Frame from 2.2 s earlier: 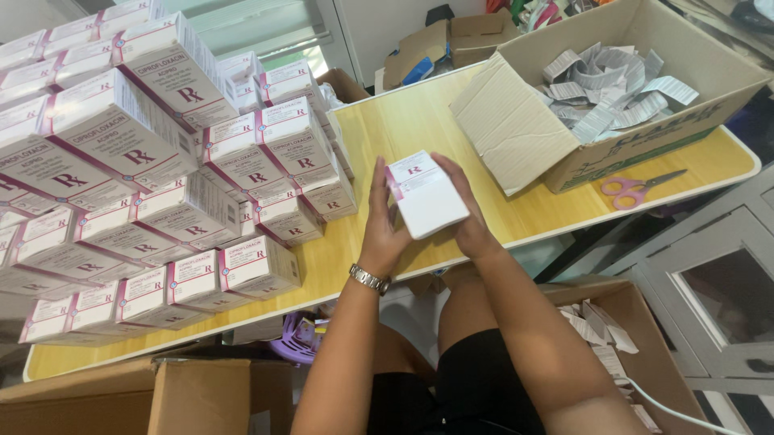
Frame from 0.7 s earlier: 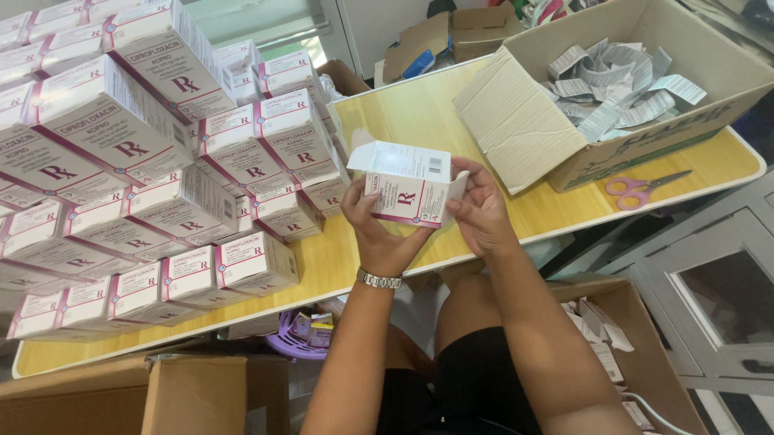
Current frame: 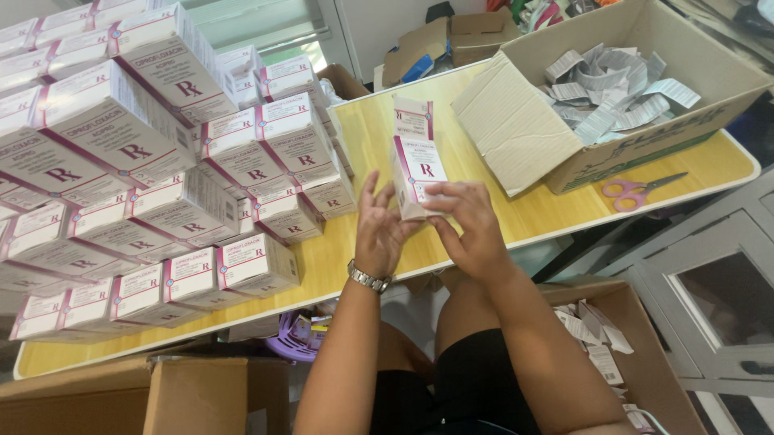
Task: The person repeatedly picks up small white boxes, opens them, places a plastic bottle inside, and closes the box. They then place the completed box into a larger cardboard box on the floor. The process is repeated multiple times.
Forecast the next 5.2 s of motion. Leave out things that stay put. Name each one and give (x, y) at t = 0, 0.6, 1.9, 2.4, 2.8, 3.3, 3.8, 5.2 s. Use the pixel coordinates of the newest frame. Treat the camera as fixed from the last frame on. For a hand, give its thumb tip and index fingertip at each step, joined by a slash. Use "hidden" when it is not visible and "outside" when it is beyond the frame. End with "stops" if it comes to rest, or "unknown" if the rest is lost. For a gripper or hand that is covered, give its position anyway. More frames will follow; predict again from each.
white and pink Rx medicine box: (418, 173) (423, 183) (429, 185) (404, 182) (447, 195) (432, 207) (430, 200) (427, 204)
left hand: (390, 211)/(376, 169) (403, 213)/(396, 172) (417, 221)/(403, 178) (420, 221)/(358, 171) (450, 246)/(425, 199) (450, 243)/(399, 183) (434, 224)/(399, 190) (436, 231)/(389, 181)
right hand: (432, 218)/(428, 205) (426, 232)/(439, 214) (420, 235)/(442, 199) (429, 232)/(450, 179) (429, 230)/(450, 186) (443, 231)/(456, 175) (451, 224)/(446, 175) (429, 224)/(447, 194)

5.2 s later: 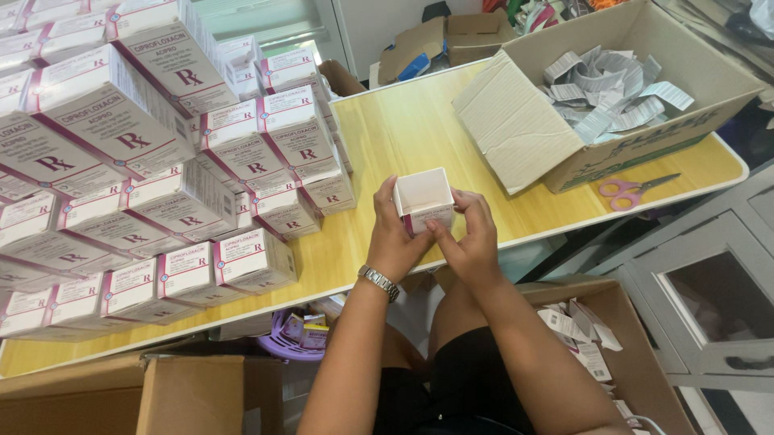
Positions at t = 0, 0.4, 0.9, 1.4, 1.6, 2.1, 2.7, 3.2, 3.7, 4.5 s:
left hand: (437, 228)/(391, 177) (432, 229)/(394, 182) (434, 228)/(374, 176) (425, 243)/(359, 194) (421, 242)/(361, 196) (340, 284)/(334, 273) (92, 361)/(46, 324) outside outside outside
right hand: (431, 221)/(450, 191) (430, 220)/(446, 201) (428, 223)/(459, 183) (428, 225)/(480, 174) (432, 224)/(481, 177) (356, 280)/(359, 262) outside outside outside outside

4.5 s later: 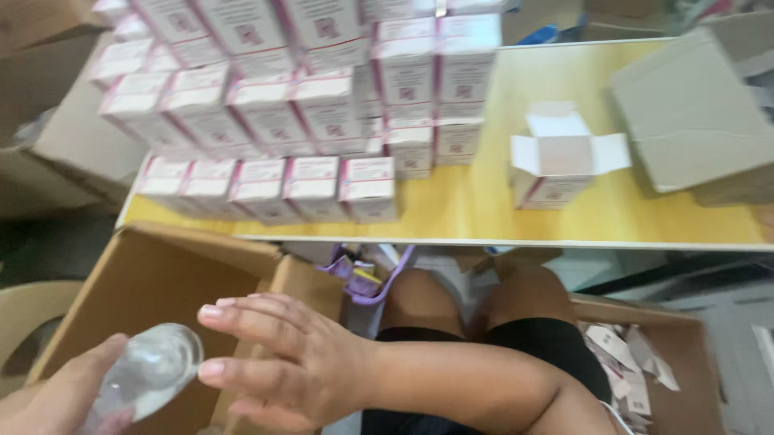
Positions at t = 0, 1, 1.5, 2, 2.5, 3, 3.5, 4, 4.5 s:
white and pink Rx medicine box: (556, 169) (556, 169) (556, 169) (556, 169) (556, 169) (542, 185) (532, 195) (536, 187) (534, 184)
clear plastic bottle: (148, 372) (603, 157) (592, 146) (631, 147) (616, 140) (607, 124) (594, 153) (589, 149) (575, 150)
folded paper leaflet: hidden outside outside (685, 28) (638, 110) hidden hidden hidden hidden
left hand: (163, 382)/(153, 316) (603, 154)/(591, 122) (598, 138)/(587, 107) (615, 155)/(637, 117) (599, 144)/(610, 99) (612, 116)/(610, 80) (611, 158)/(615, 105) (556, 216)/(525, 134) (573, 211)/(547, 162)
right hand: (243, 397)/(213, 364) outside outside (761, 37)/(735, 17) (636, 116)/(622, 91) (549, 176)/(653, 90) (560, 170)/(610, 127) (577, 172)/(610, 129) (568, 177)/(595, 133)

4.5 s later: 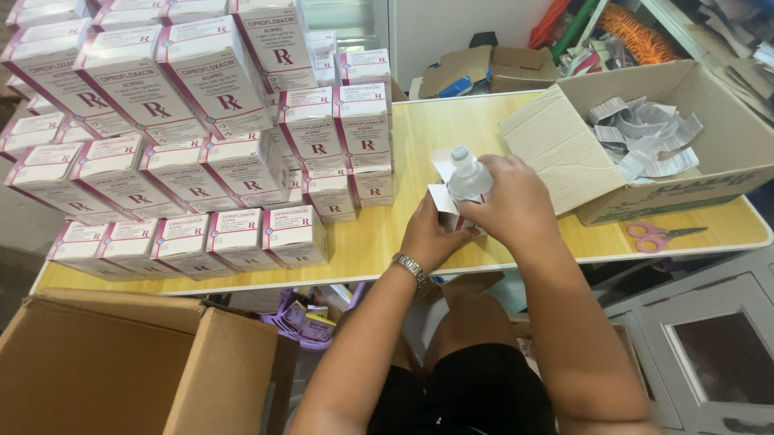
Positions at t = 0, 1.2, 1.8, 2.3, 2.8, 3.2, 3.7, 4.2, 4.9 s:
left hand: (479, 233)/(453, 192) (479, 235)/(447, 181) (476, 236)/(445, 187) (469, 229)/(438, 179) (469, 225)/(434, 180) (468, 231)/(453, 187) (464, 223)/(429, 173) (466, 227)/(438, 172) (457, 226)/(451, 187)
right hand: (466, 204)/(482, 164) (462, 213)/(491, 174) (461, 205)/(485, 161) (462, 208)/(459, 203) (472, 212)/(459, 201) (501, 180)/(503, 163) (492, 201)/(475, 181) (481, 195)/(471, 188) (458, 211)/(470, 194)

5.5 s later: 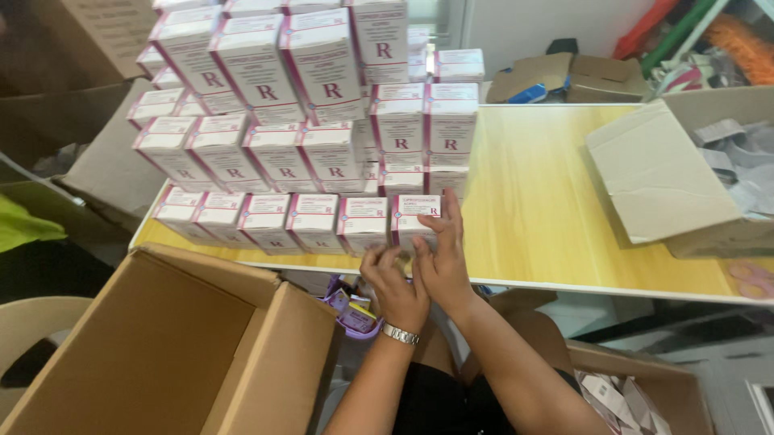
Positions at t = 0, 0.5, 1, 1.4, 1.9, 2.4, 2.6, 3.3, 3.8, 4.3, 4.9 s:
white and pink Rx medicine box: (417, 221) (407, 216) (393, 208) stops
curled paper leaflet: hidden hidden hidden hidden hidden outside (625, 175) (559, 198) stops
left hand: (415, 262)/(394, 250) (415, 264)/(389, 238) (547, 307)/(542, 267) (664, 379)/(678, 349) (643, 396)/(652, 374) (645, 377)/(648, 342) (619, 304)/(610, 262) (605, 367)/(610, 359) (633, 394)/(633, 389) (624, 381)/(622, 379) (625, 391)/(625, 386)
right hand: (416, 237)/(424, 216) (406, 234)/(447, 189) (523, 277)/(510, 254) (714, 342)/(717, 324) outside outside (670, 239)/(679, 230) (674, 359)/(677, 356) outside/(615, 433) outside outside

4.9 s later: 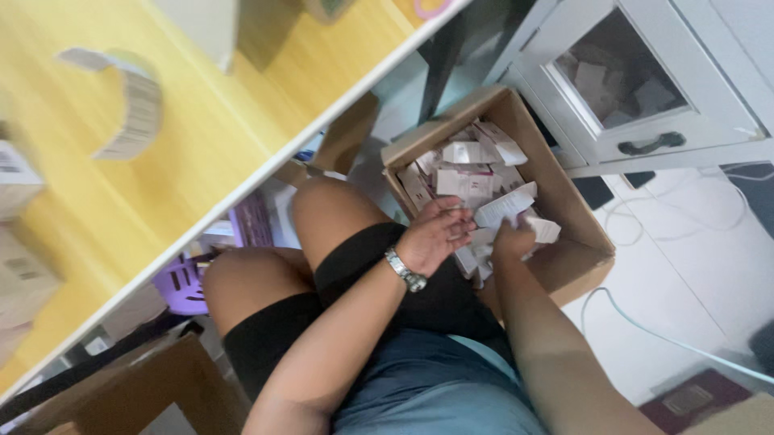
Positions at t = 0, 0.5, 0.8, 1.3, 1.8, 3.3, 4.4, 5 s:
white and pink Rx medicine box: (508, 210) (566, 100) (90, 329) outside outside outside outside outside
left hand: (455, 213)/(456, 203) (403, 290)/(361, 192) (190, 401)/(79, 232) outside/(29, 270) (33, 334)/(107, 278) (40, 397)/(84, 319) (31, 417)/(103, 308) (70, 432)/(139, 303)
right hand: (509, 215)/(521, 211) (526, 238)/(553, 244) (297, 348)/(292, 360) outside outside/(32, 434) outside outside outside/(113, 421)

